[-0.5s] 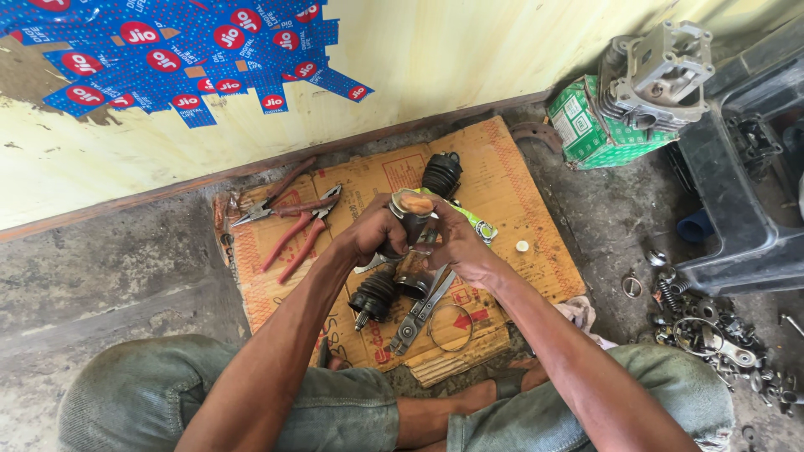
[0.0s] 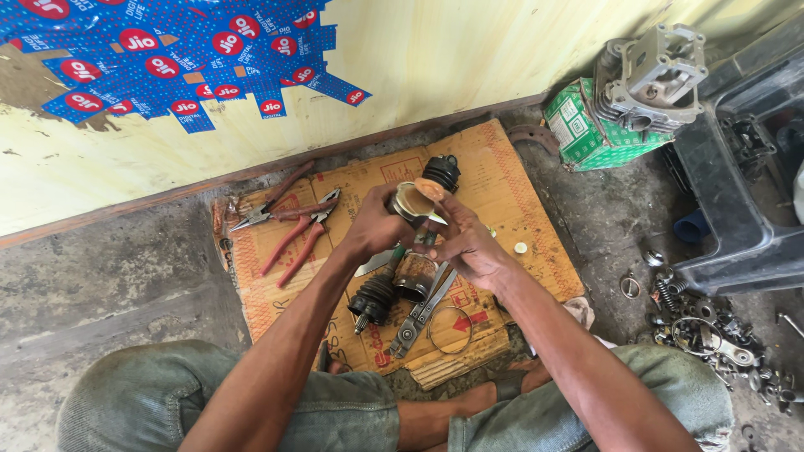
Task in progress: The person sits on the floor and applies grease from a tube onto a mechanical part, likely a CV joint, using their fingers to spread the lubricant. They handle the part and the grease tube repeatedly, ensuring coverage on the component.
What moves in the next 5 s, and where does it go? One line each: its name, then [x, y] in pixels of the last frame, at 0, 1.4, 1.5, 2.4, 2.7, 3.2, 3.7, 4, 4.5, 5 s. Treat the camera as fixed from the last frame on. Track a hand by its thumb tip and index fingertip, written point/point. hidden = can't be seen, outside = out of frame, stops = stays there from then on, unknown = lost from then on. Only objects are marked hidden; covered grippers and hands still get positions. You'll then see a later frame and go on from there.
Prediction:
grease-filled metal CV joint housing: [412, 207] [421, 227] [418, 222] [410, 220] [408, 218] [395, 191] [381, 178] [368, 190] [381, 205] [379, 202]
left hand: [412, 237]/[422, 204] [409, 262]/[432, 222] [406, 257]/[433, 225] [396, 251]/[430, 218] [405, 241]/[428, 219] [408, 225]/[408, 197] [408, 204]/[385, 173] [398, 211]/[378, 183] [387, 229]/[371, 173] [349, 191]/[338, 169]
right hand: [434, 258]/[422, 187] [447, 255]/[425, 200] [444, 255]/[421, 200] [441, 247]/[431, 194] [438, 253]/[424, 195] [446, 242]/[445, 187] [456, 238]/[446, 188] [451, 234]/[465, 167] [413, 293]/[445, 200] [418, 293]/[438, 195]

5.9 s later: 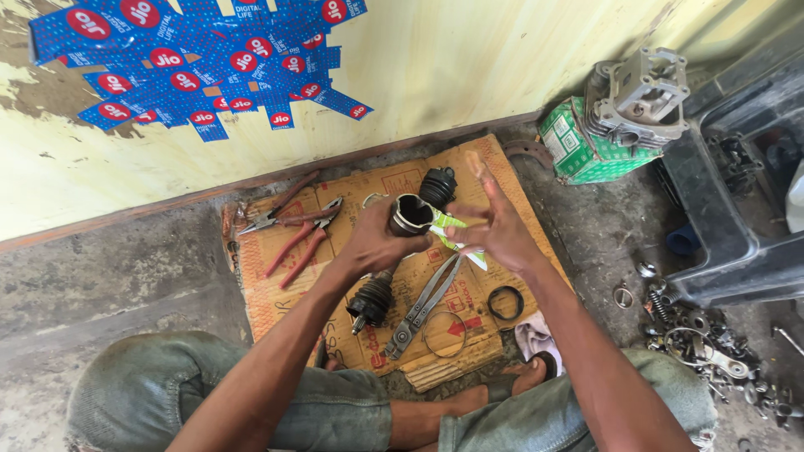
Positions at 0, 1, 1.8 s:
shiny metal CV joint housing: [411, 215] [426, 226] [424, 225]
right hand: [446, 230]/[485, 159] [458, 266]/[423, 227] [455, 272]/[413, 240]

